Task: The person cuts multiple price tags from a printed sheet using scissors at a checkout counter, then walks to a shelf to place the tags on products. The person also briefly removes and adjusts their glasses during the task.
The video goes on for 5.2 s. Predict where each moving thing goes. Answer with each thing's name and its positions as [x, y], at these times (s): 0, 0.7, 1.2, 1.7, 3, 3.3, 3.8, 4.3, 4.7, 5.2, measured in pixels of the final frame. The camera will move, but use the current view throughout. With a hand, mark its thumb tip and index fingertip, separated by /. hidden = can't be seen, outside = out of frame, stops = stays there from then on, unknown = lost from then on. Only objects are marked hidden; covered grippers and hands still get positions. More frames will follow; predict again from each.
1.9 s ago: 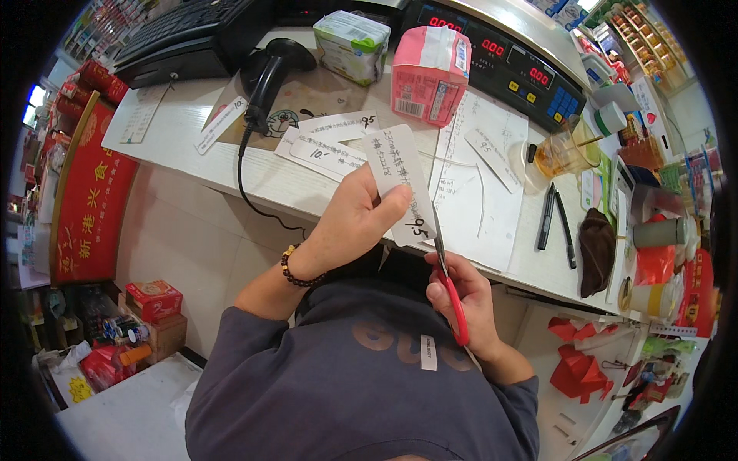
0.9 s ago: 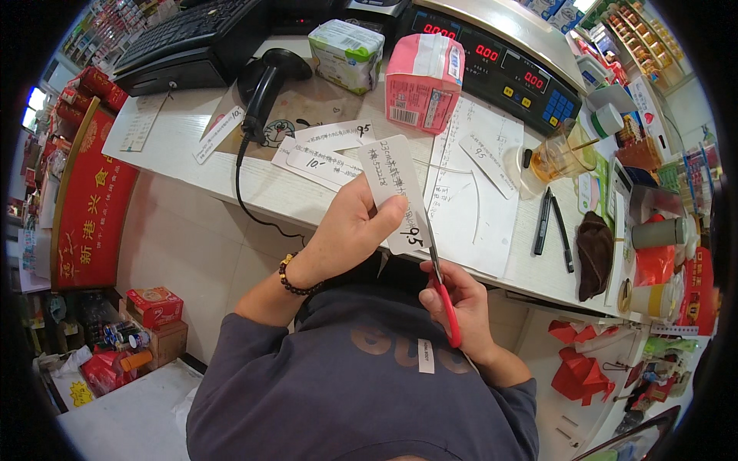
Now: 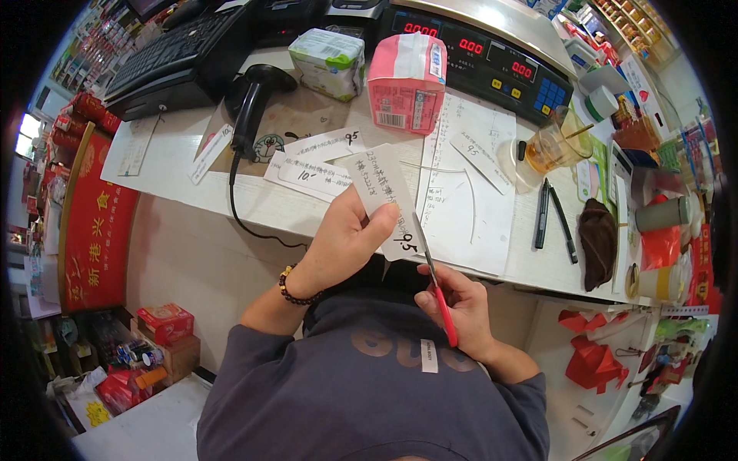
red-handled scissors: [437, 288] [442, 293] [441, 293] [443, 293] [450, 294] stops
white handwritten 9.5 price tag: [386, 201] [405, 217] [406, 218] [414, 230] [431, 239] [432, 242] [432, 242] [433, 243] [433, 242] [434, 250]
left hand: [392, 209]/[399, 195] [411, 226]/[416, 213] [410, 227]/[414, 216] [419, 239]/[423, 231] [427, 221]/[431, 219] [431, 226]/[434, 222] [429, 225]/[432, 221] [430, 226]/[436, 222] [431, 225]/[434, 221] [433, 233]/[436, 229]
right hand: [416, 297]/[419, 269] [423, 295]/[426, 270] [421, 296]/[424, 271] [423, 293]/[426, 267] [429, 293]/[433, 260] stops

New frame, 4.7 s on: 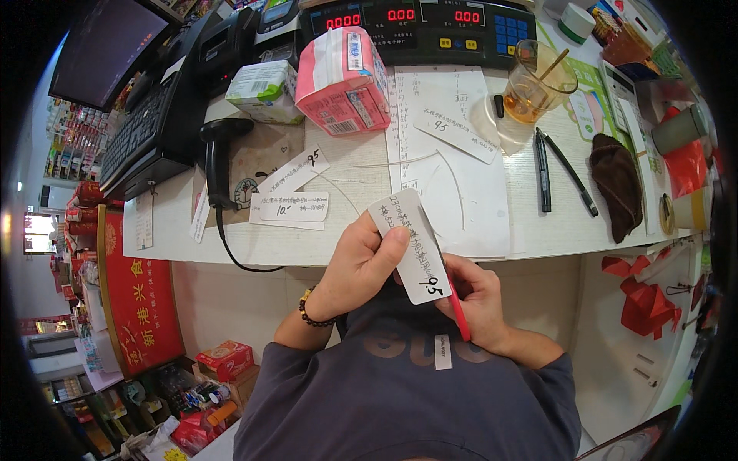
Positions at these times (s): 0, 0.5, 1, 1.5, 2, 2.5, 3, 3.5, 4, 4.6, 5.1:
red-handled scissors: [453, 294] [455, 294] [454, 293] [450, 288] [480, 251] [442, 238] [436, 233] [434, 231] [432, 236] [430, 241] [471, 214]
white handwritten 9.5 price tag: [412, 245] [416, 253] [416, 253] [416, 255] [401, 237] [397, 240] [396, 240] [396, 240] [388, 245] [379, 252] [347, 199]
left hand: [402, 229]/[410, 221] [407, 237]/[415, 228] [411, 236]/[418, 227] [407, 238]/[416, 235] [390, 226]/[400, 209] [387, 232]/[400, 209] unknown
right hand: [429, 298]/[430, 259] [430, 294]/[430, 256] [433, 294]/[431, 256] [424, 290]/[429, 251] [460, 269]/[461, 235] [424, 259]/[428, 211] [416, 255]/[422, 206] [415, 252]/[421, 204] [418, 260]/[418, 214] [419, 263]/[418, 220] [445, 235]/[452, 194]

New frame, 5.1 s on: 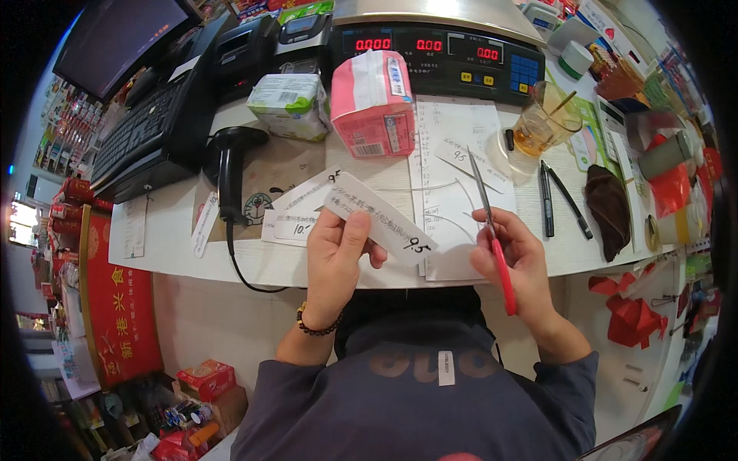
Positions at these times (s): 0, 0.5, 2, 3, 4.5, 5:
red-handled scissors: [494, 236] [483, 230] [460, 267] [464, 272] [463, 280] [467, 270]
white handwritten 9.5 price tag: [378, 219] [401, 236] [387, 241] [388, 244] [371, 241] [373, 230]
left hand: [359, 211]/[370, 208] [387, 232]/[394, 223] [409, 252]/[417, 224] [412, 255]/[417, 224] [400, 259]/[389, 243] [400, 248]/[403, 229]
right hand: [470, 255]/[474, 218] [459, 255]/[459, 217] [442, 288]/[454, 248] [448, 292]/[454, 249] [454, 298]/[453, 264] [455, 290]/[460, 252]

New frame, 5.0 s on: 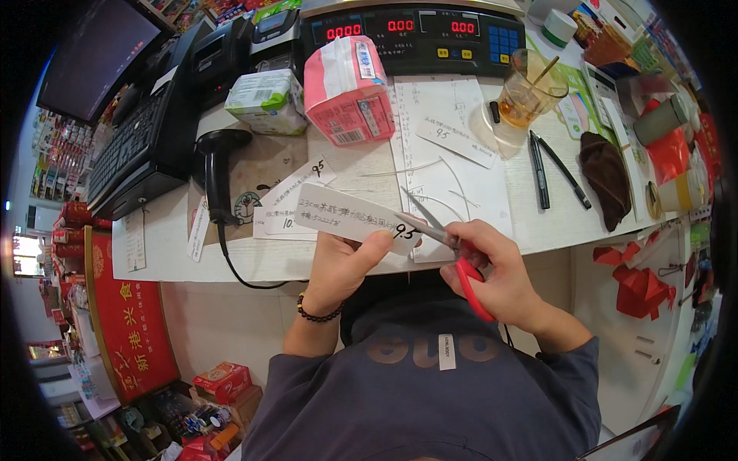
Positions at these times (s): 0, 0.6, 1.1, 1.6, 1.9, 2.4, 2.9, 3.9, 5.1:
red-handled scissors: [458, 251] [453, 254] [452, 255] [450, 259] [449, 259] [449, 259] [448, 232] [454, 289] [453, 282]
white handwritten 9.5 price tag: [357, 219] [360, 224] [359, 226] [352, 227] [350, 228] [349, 227] [371, 236] [383, 272] [384, 272]
left hand: [385, 235]/[389, 215] [386, 238]/[385, 217] [387, 238]/[374, 225] [384, 241]/[367, 227] [382, 244]/[371, 230] [379, 244]/[374, 228] [397, 244]/[398, 225] [417, 292]/[397, 244] [418, 292]/[394, 249]
right hand: [448, 272]/[449, 233] [444, 273]/[442, 236] [443, 276]/[440, 239] [443, 280]/[437, 241] [444, 280]/[436, 242] [446, 275]/[438, 240] [430, 252]/[431, 212] [438, 299]/[447, 262] [436, 295]/[442, 260]

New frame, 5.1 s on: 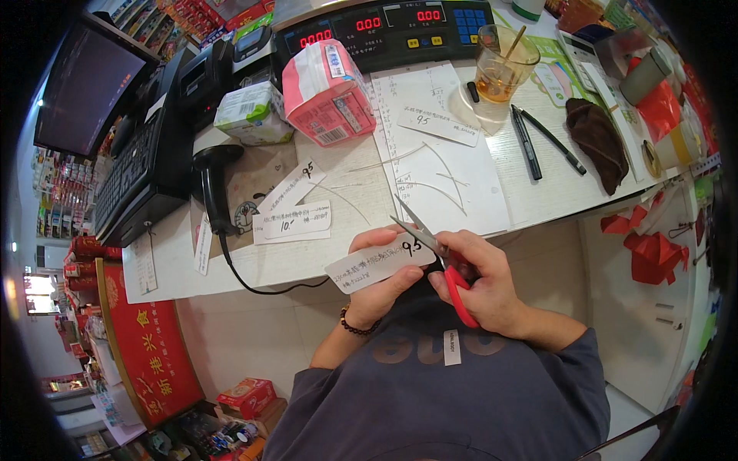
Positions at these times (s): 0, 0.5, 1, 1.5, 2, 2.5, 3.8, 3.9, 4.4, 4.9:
red-handled scissors: [444, 259] [443, 261] [442, 260] [482, 210] [474, 177] [481, 170] [557, 161] stops
white handwritten 9.5 price tag: [379, 260] [376, 264] [375, 264] [361, 250] [334, 223] [341, 226] [343, 220] [345, 220] [350, 219] [373, 218]
left hand: [416, 277]/[386, 236] [416, 278]/[388, 241] [415, 277]/[389, 241] [403, 263]/[383, 216] [372, 233]/[354, 188] [375, 236]/[353, 191] [377, 236]/[347, 194] [377, 234]/[349, 192] [379, 233]/[354, 192] [380, 244]/[352, 200]
right hand: [435, 278]/[435, 241] [435, 279]/[434, 245] [436, 276]/[434, 243] [478, 232]/[483, 155] [494, 189]/[486, 156] [495, 188]/[488, 154] [482, 184]/[479, 152] [433, 213]/[421, 169] [402, 225]/[380, 182] [422, 233]/[404, 186]

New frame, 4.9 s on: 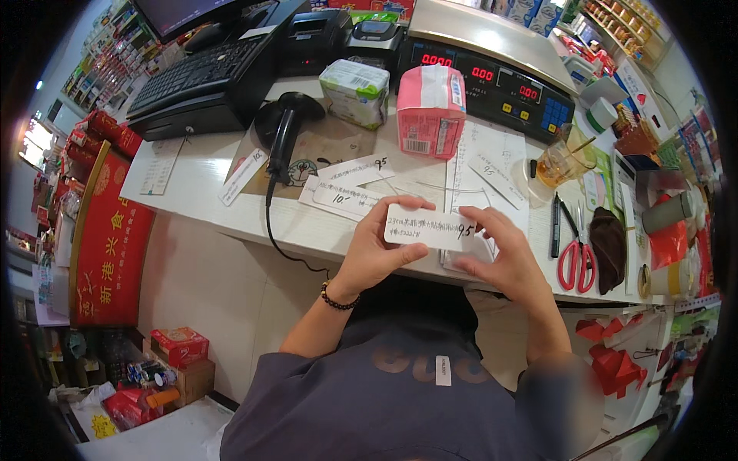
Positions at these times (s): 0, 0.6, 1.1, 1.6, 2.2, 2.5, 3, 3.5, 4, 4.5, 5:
white handwritten 9.5 price tag: [430, 228] [480, 62] [418, 96] [426, 93] [296, 377] [213, 437] [347, 243] [371, 249] [378, 258] [441, 219] [425, 220]
pink sanitary pad pack: [430, 111] [430, 111] [430, 111] [438, 114] [301, 439] [283, 456] [165, 382] [136, 345] [126, 334] [139, 341] [118, 328]
green and white pad pack: [354, 93] [354, 93] [365, 99] [275, 159] [391, 357] [311, 349] [214, 324] [185, 301] [179, 278] [191, 284] [165, 278]
white handwritten 10 price tag: [345, 199] [345, 199] [345, 199] [345, 199] [345, 199] [345, 199] [345, 199] [345, 199] [346, 209] [418, 174] [423, 181]
left hand: [428, 251]/[420, 204] [404, 237]/[409, 187] [343, 110]/[369, 72] [266, 175]/[274, 117] [261, 279]/[343, 310] [263, 309]/[312, 334] [184, 285]/[205, 301] [180, 242]/[184, 280] [176, 202]/[185, 256] [186, 221]/[191, 261] [165, 227]/[175, 251]
right hand: [462, 258]/[466, 214] [503, 74]/[494, 77] [446, 93]/[450, 91] [454, 91]/[456, 102] [341, 348]/[339, 354] [244, 402]/[250, 383] [378, 237]/[366, 231] [383, 219]/[395, 207] [377, 224]/[388, 215] [446, 184]/[451, 189] [443, 217]/[441, 220]

